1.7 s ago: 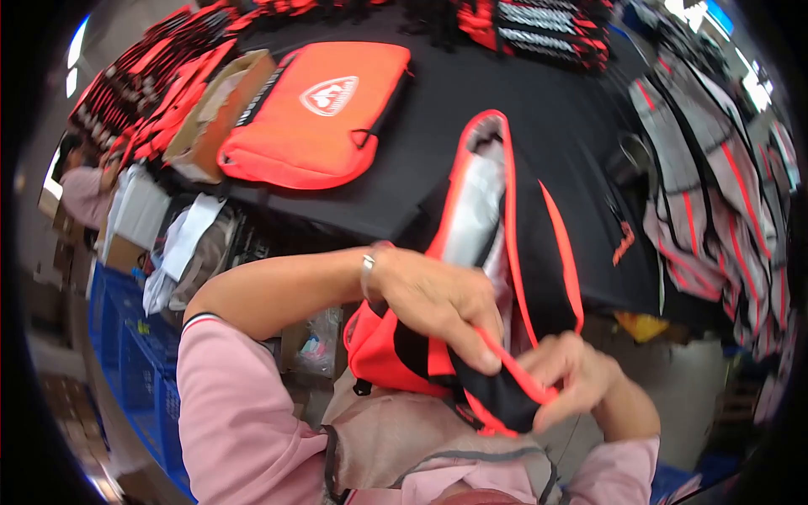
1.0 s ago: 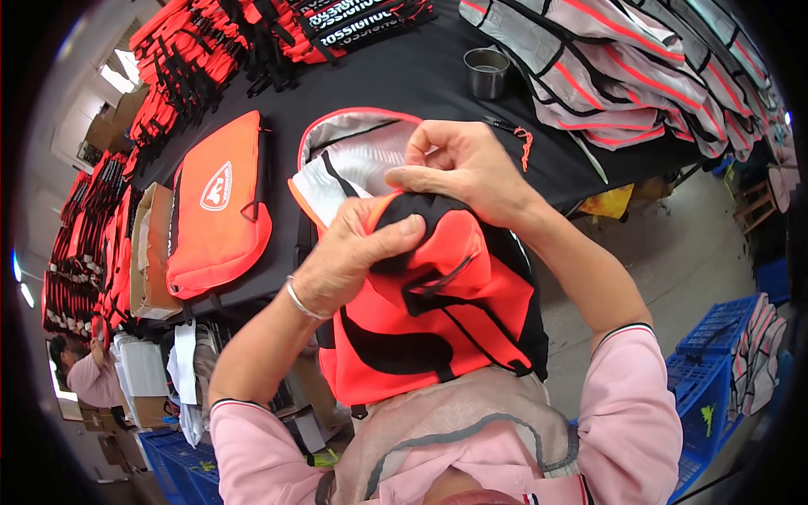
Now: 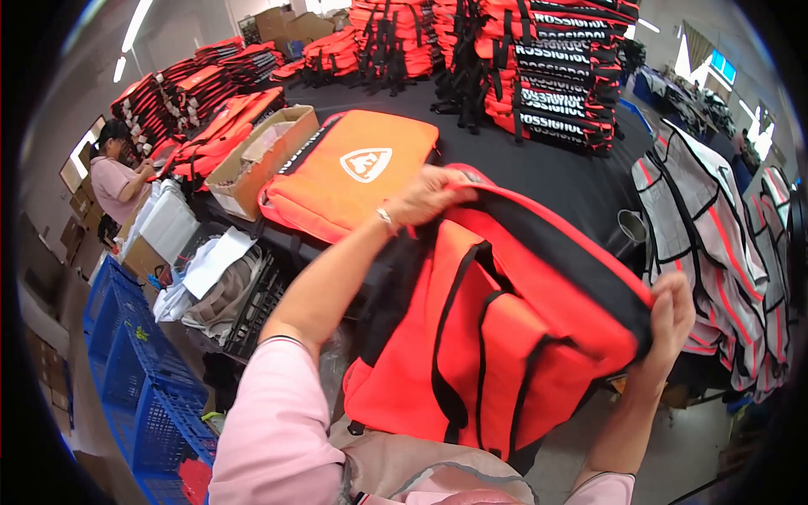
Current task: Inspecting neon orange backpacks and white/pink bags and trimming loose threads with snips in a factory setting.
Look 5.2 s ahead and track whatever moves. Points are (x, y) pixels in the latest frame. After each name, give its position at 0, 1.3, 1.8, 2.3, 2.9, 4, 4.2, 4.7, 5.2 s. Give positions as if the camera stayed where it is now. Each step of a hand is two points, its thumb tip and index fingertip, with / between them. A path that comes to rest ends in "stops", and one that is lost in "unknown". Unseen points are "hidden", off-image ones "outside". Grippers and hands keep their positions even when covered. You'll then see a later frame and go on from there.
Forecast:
neon orange HERO backpack with black straps: (486, 322) (502, 330) (503, 352) (491, 353) (496, 328) (495, 330) (499, 331) (480, 331) (489, 331)
left hand: (473, 194)/(471, 200) (510, 195)/(549, 218) (515, 324)/(534, 285) (495, 248)/(516, 254) (437, 262)/(458, 221) (450, 257)/(463, 236) (445, 263)/(457, 241) (444, 261)/(460, 244) (431, 264)/(445, 245)
right hand: (662, 290)/(653, 292) (544, 195)/(558, 216) (515, 191)/(549, 211) (514, 194)/(541, 222) (545, 181)/(553, 195) (511, 351)/(487, 340) (477, 301)/(470, 286) (523, 174)/(546, 146) (616, 253)/(618, 255)

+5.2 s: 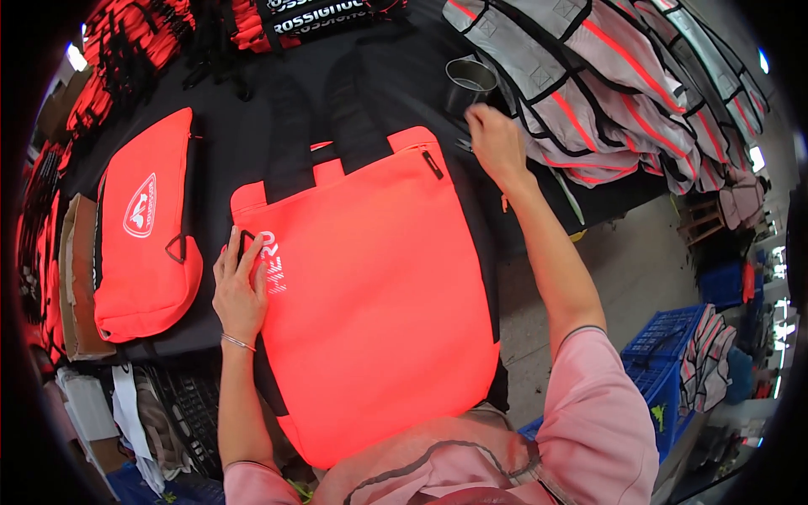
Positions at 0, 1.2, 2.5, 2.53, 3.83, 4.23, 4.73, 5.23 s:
black thread snips with orange cord: (470, 148) (453, 153) (400, 170) (399, 172) (416, 219) (419, 229) (411, 234) (409, 235)
left hand: (260, 266)/(259, 237) (407, 229)/(397, 206) (387, 193)/(381, 192) (388, 193)/(381, 192) outside (317, 199)/(319, 185) (361, 199)/(353, 197) (365, 205)/(362, 203)
right hand: (468, 114)/(472, 115) (447, 166)/(457, 164) (412, 170)/(411, 153) (412, 173)/(411, 157) (419, 219)/(409, 213) (417, 225)/(407, 221) (412, 232)/(406, 227) (412, 230)/(405, 227)

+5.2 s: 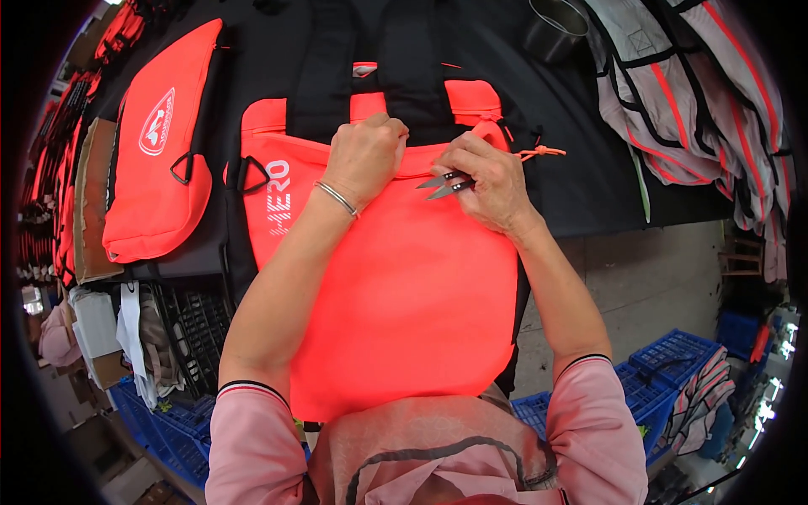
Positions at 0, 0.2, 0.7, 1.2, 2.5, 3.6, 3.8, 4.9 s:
black thread snips with orange cord: (447, 184) (445, 185) (447, 184) (419, 101) (419, 120) (416, 111) (437, 58) (451, 68)
left hand: (402, 135)/(398, 132) (397, 132)/(394, 131) (379, 131)/(366, 122) (402, 154)/(376, 130) (402, 156)/(379, 137) (402, 155)/(382, 136) (402, 153)/(389, 139) (328, 147)/(330, 126)
right hand: (453, 174)/(445, 169) (453, 175)/(446, 170) (449, 171)/(445, 161) (421, 114)/(426, 85) (425, 126)/(429, 109) (418, 116)/(428, 99) (422, 74)/(439, 63) (458, 69)/(461, 60)

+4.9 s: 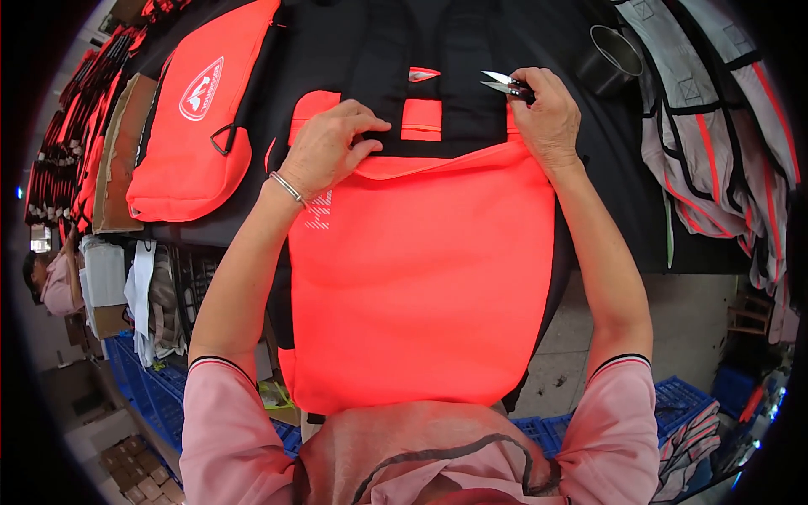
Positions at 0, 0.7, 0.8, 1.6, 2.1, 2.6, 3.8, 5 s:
neon orange HERO backpack with black straps: (417, 250) (415, 252) (410, 256) (414, 255) (409, 254) (409, 253) (405, 260) (404, 262)
black thread snips with orange cord: (508, 86) (441, 58) (428, 83) (417, 133) (403, 143) (403, 142) (385, 214) (389, 204)
left hand: (376, 143)/(381, 122) (383, 145)/(378, 139) (370, 149)/(367, 139) (378, 142)/(370, 139) (375, 141)/(368, 138) (374, 140)/(368, 137) (306, 184)/(334, 163) (338, 164)/(323, 163)
right hand: (514, 88)/(519, 81) (438, 72)/(454, 55) (414, 93)/(433, 83) (410, 138)/(436, 130) (398, 150)/(419, 137) (396, 147)/(415, 138) (388, 231)/(388, 201) (387, 217)/(383, 187)

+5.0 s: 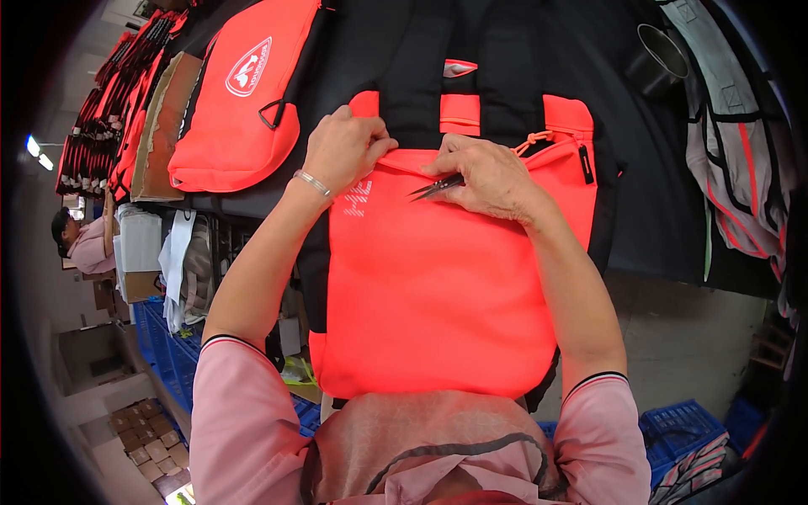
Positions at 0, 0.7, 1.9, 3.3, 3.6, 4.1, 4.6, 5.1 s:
neon orange HERO backpack with black straps: (448, 246) (447, 242) (444, 248) (455, 266) (454, 262) (459, 255) (453, 259) (452, 269)
black thread snips with orange cord: (438, 187) (411, 194) (547, 18) (552, 213) (526, 238) (516, 308) (512, 307) (577, 322)
left hand: (389, 144)/(373, 143) (378, 138)/(316, 116) (348, 130)/(350, 124) (486, 286)/(498, 259) (472, 284)/(475, 264) (470, 292)/(482, 280) (468, 299)/(478, 290) (432, 356)/(426, 346)
right hand: (435, 200)/(433, 169) (421, 197)/(411, 174) (523, 34)/(546, 26) (511, 218)/(517, 236) (520, 245)/(517, 252) (509, 312)/(525, 304) (503, 310)/(518, 305) (560, 307)/(565, 302)

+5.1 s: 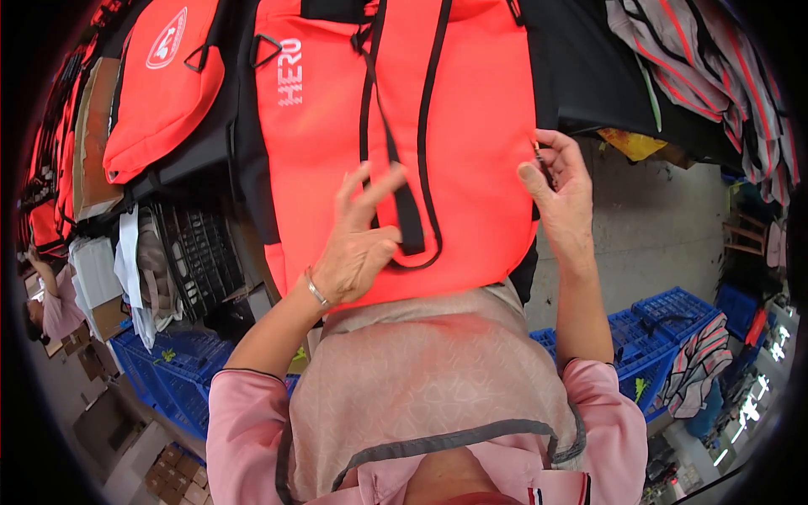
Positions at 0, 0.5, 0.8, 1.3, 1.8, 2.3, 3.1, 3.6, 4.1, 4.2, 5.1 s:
black thread snips with orange cord: (544, 167) (456, 204) (439, 188) (439, 156) (425, 278) (419, 161) (415, 264) (460, 220) (429, 217) stops
left hand: (402, 237)/(394, 236) (412, 246)/(392, 221) (409, 271)/(341, 203) (398, 236)/(392, 245) (380, 218)/(391, 238) (378, 216)/(394, 228) (410, 190)/(386, 220) (409, 188)/(402, 215) (410, 184)/(409, 216) (412, 185)/(410, 217) (412, 183)/(412, 210)
right hand: (521, 153)/(525, 150) (440, 214)/(453, 212) (404, 202)/(431, 208) (406, 169)/(424, 187) (424, 257)/(408, 237) (397, 186)/(406, 191) (426, 236)/(411, 234) (454, 247)/(447, 222) (443, 221)/(440, 215) (440, 219)/(439, 215) (446, 218)/(430, 209)

